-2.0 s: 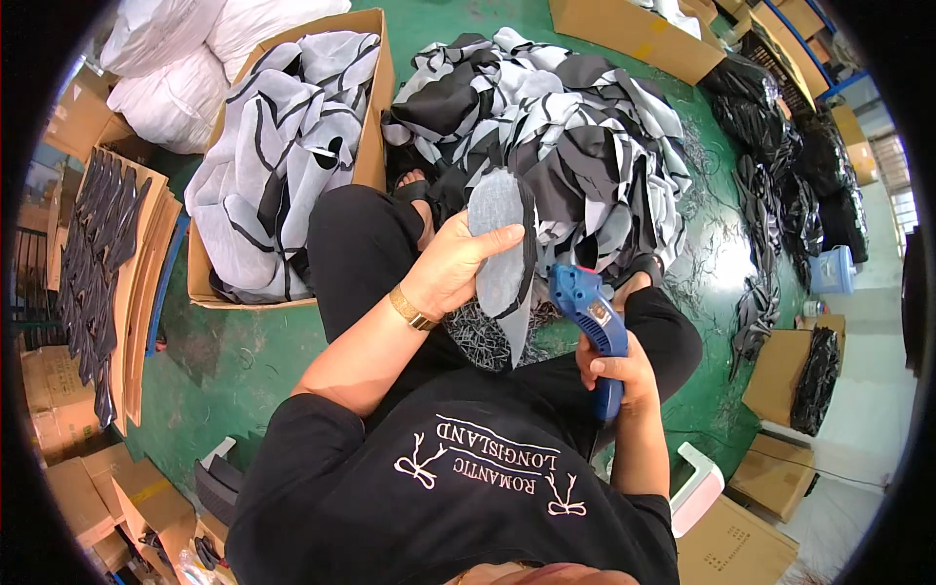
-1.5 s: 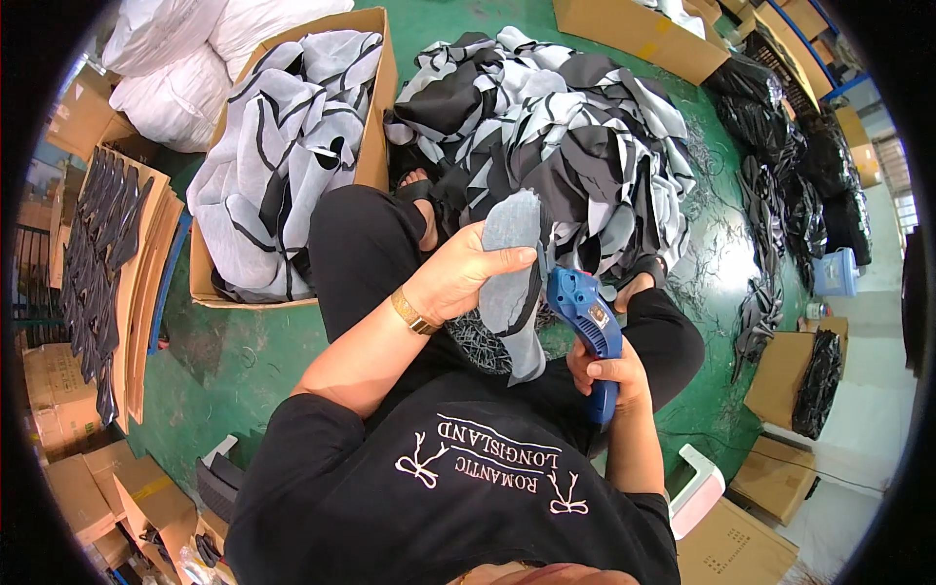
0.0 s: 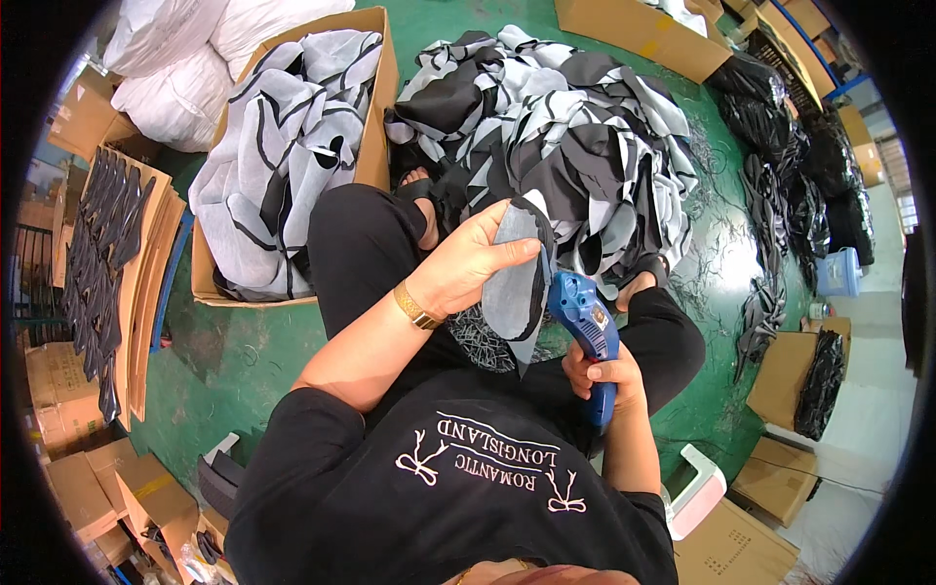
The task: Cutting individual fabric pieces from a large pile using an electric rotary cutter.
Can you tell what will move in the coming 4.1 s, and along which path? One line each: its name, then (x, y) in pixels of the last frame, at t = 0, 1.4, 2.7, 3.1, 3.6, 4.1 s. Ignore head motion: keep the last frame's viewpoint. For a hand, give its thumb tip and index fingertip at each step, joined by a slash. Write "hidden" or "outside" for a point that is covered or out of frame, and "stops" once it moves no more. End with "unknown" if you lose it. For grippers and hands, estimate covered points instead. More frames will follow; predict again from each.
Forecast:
blue electric cutter: (591, 325) (595, 317) (581, 256) (599, 259) (603, 271) (615, 278)
grey fabric piece with black trim: (518, 281) (514, 267) (531, 298) (551, 295) (561, 305) (564, 312)
left hand: (535, 245)/(545, 217) (522, 247)/(526, 232) (536, 308)/(547, 297) (417, 519)/(446, 506) outside/(492, 582) (533, 300)/(546, 335)
right hand: (594, 376)/(581, 359) (585, 366)/(586, 342) (558, 306)/(572, 284) (576, 308)/(587, 279) (581, 319)/(588, 297) (592, 333)/(602, 302)

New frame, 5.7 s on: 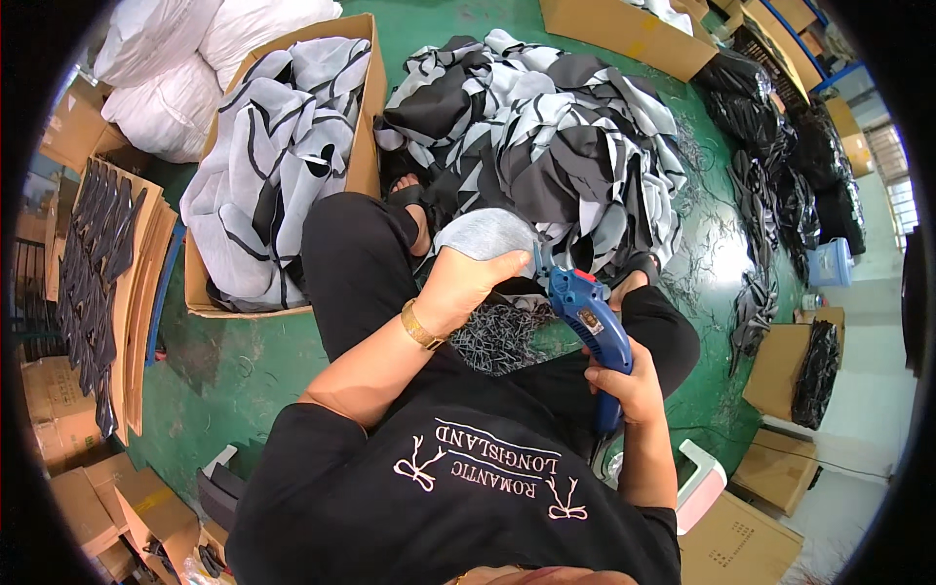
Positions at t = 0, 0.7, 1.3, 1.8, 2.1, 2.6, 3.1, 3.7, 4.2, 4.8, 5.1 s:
blue electric cutter: (600, 325) (603, 330) (613, 261) (597, 257) (584, 272) (591, 273) (597, 271) (598, 274) (567, 290) (601, 311) (596, 340)
grey fabric piece with black trim: (493, 241) (497, 253) (514, 273) (537, 288) (549, 303) (537, 300) (553, 304) (552, 306) (528, 309) (517, 292) (503, 288)
left hand: (524, 256)/(524, 236) (520, 281)/(527, 254) (525, 288)/(536, 266) (481, 351)/(486, 307) outside unknown
right hand: (589, 375)/(589, 349) (600, 383)/(594, 357) (592, 312)/(594, 285) (573, 301)/(580, 279) (565, 310)/(575, 288) (569, 316)/(577, 292) (576, 315)/(584, 294) (576, 320)/(585, 293) (547, 336)/(572, 298) (597, 357)/(588, 332) (595, 383)/(582, 366)

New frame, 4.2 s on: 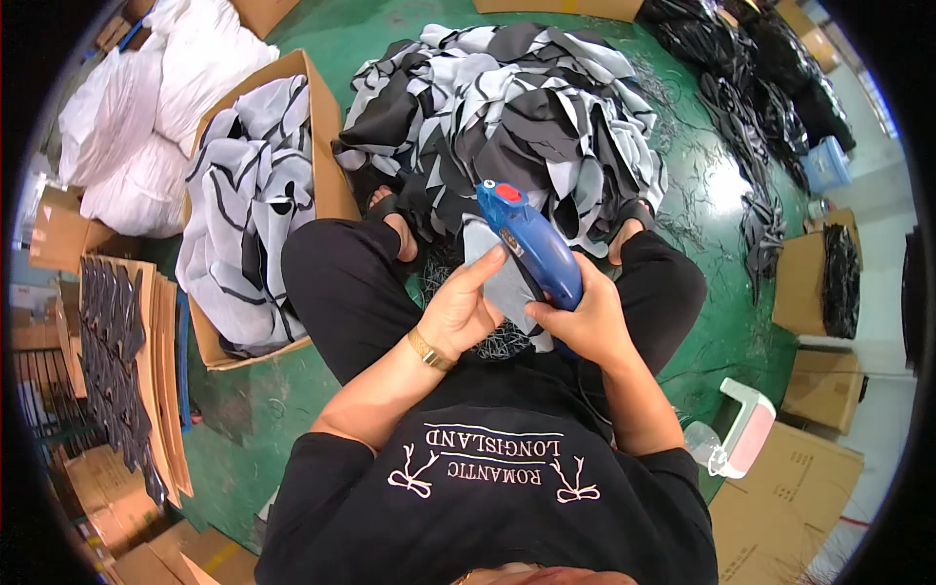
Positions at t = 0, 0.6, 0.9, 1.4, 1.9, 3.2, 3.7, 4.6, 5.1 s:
blue electric cutter: (540, 256) (581, 268) (585, 299) (575, 325) (570, 304) (579, 300) (580, 299) (621, 214) (615, 221)
grey fabric piece with black trim: (505, 285) (472, 271) (449, 270) (447, 257) (455, 271) (440, 274) (446, 290) (243, 213) (213, 248)
left hand: (495, 250)/(521, 241) (485, 256)/(493, 238) (466, 253)/(473, 230) (479, 262)/(483, 232) (495, 280)/(497, 238) (475, 261)/(478, 252) (477, 284)/(474, 282) (190, 262)/(189, 263) (301, 206)/(279, 190)
right hand: (531, 308)/(547, 263) (585, 316)/(575, 293) (592, 344)/(578, 329) (588, 367)/(571, 356) (584, 347)/(568, 337) (582, 346)/(577, 322) (590, 345)/(584, 318) (621, 249)/(607, 234) (613, 246)/(605, 237)

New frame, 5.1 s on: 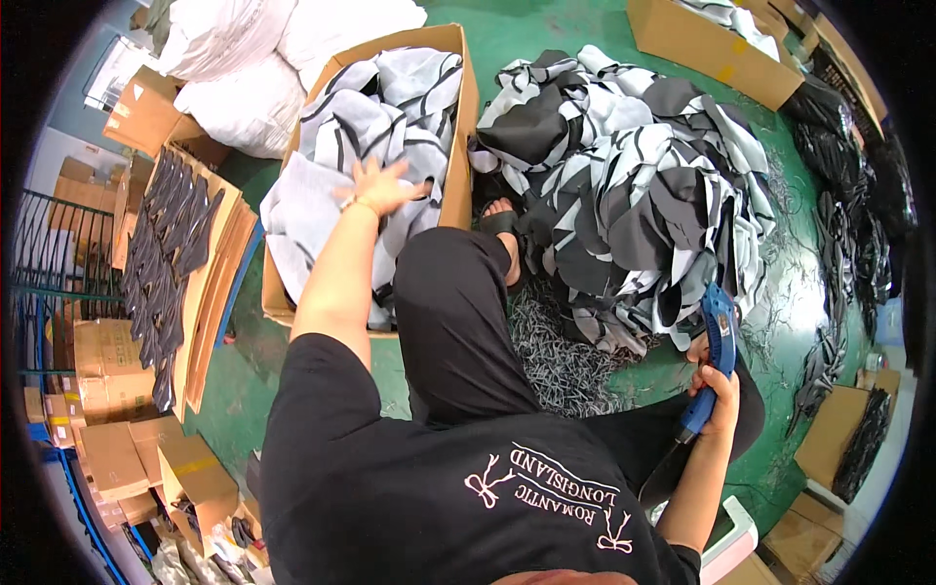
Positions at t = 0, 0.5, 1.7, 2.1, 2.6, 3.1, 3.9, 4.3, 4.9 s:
blue electric cutter: (720, 344) (722, 342) (737, 320) (684, 304) (724, 322) (688, 357) (676, 373) (659, 419) (657, 410)
grey fabric piece with black trim: (316, 209) (324, 231) (319, 279) stops
grey fabric piece with black trim: hidden hidden (619, 192) (620, 322) (645, 391) (608, 379) (602, 351) (588, 311) (587, 308)
left hand: (421, 194)/(401, 167) (396, 266)/(398, 256) (623, 165)/(629, 161) (636, 432)/(629, 423) (589, 342)/(635, 337) (578, 295)/(598, 295) (600, 326)/(599, 309) (605, 327)/(605, 303) (608, 331)/(607, 313)
right hand: (710, 369)/(704, 352) (712, 361)/(707, 351) (727, 346)/(716, 329) (672, 346)/(663, 327) (699, 371)/(697, 334) (655, 396)/(675, 366) (656, 418)/(662, 390) (636, 458)/(648, 431) (638, 452)/(647, 428)

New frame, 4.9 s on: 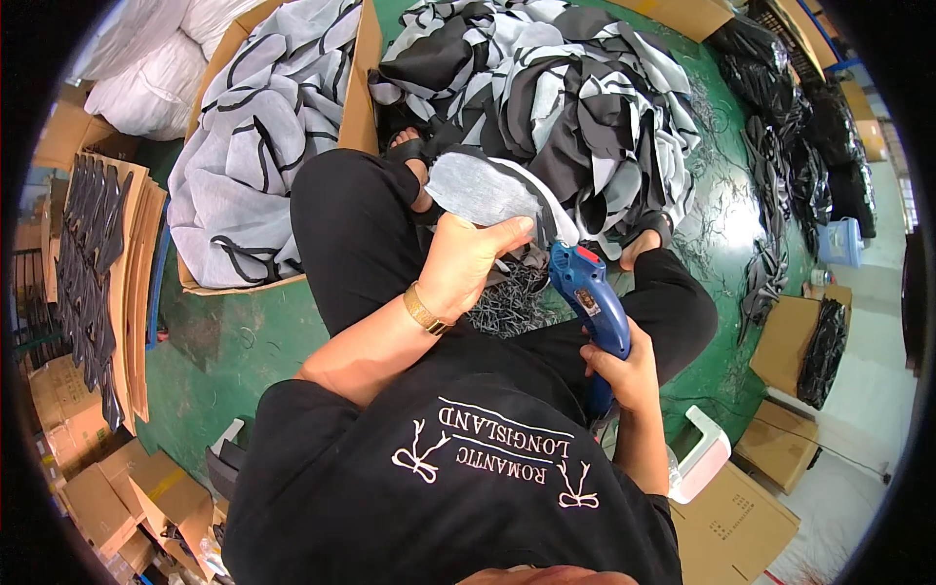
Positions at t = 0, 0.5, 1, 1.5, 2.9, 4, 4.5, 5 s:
blue electric cutter: (598, 306) (603, 292) (585, 236) (604, 310) (628, 255) (620, 276) (613, 295) (618, 299)
grey fabric piece with black trim: (500, 199) (499, 219) (512, 231) (502, 215) (527, 251) (532, 251) (532, 223) (523, 239)
left hand: (526, 220)/(523, 204) (529, 242)/(531, 219) (538, 235)/(540, 226) (520, 213)/(517, 197) (545, 218)/(551, 205) (547, 214)/(561, 206) (541, 208)/(550, 202) (535, 234)/(536, 232)
right hand: (586, 354)/(591, 327) (592, 339)/(593, 313) (571, 282)/(583, 256) (599, 358)/(597, 334) (621, 306)/(609, 289) (620, 328)/(605, 310) (606, 342)/(605, 314) (614, 346)/(607, 315)

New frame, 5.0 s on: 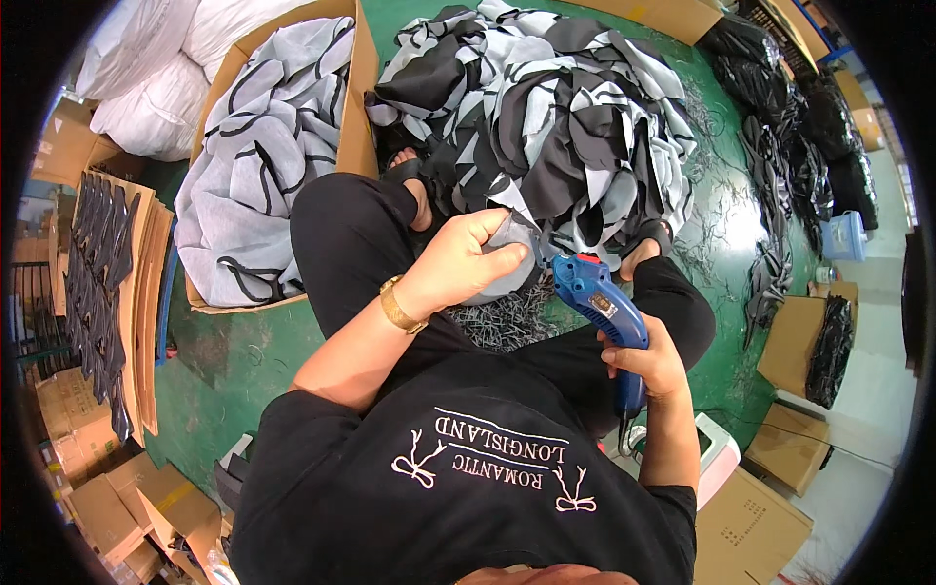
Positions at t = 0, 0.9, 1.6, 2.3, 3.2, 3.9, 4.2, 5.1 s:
blue electric cutter: (610, 310) (597, 243) (609, 248) (599, 309) (618, 301) (571, 230) (622, 279) (614, 264)
grey fabric piece with black trim: (510, 256) (523, 288) (521, 237) (501, 217) (498, 224) (524, 262) (515, 225) (532, 253)
left hand: (522, 250)/(523, 248) (539, 295)/(542, 291) (511, 220)/(526, 209) (512, 217)/(516, 196) (514, 243)/(526, 223) (539, 248)/(548, 232) (528, 236)/(535, 220) (546, 269)/(552, 232)
right hand: (607, 357)/(600, 327) (576, 295)/(584, 264) (589, 297)/(600, 272) (587, 357)/(588, 335) (614, 351)/(612, 321) (554, 283)/(569, 252) (619, 326)/(608, 314) (606, 312)/(601, 292)

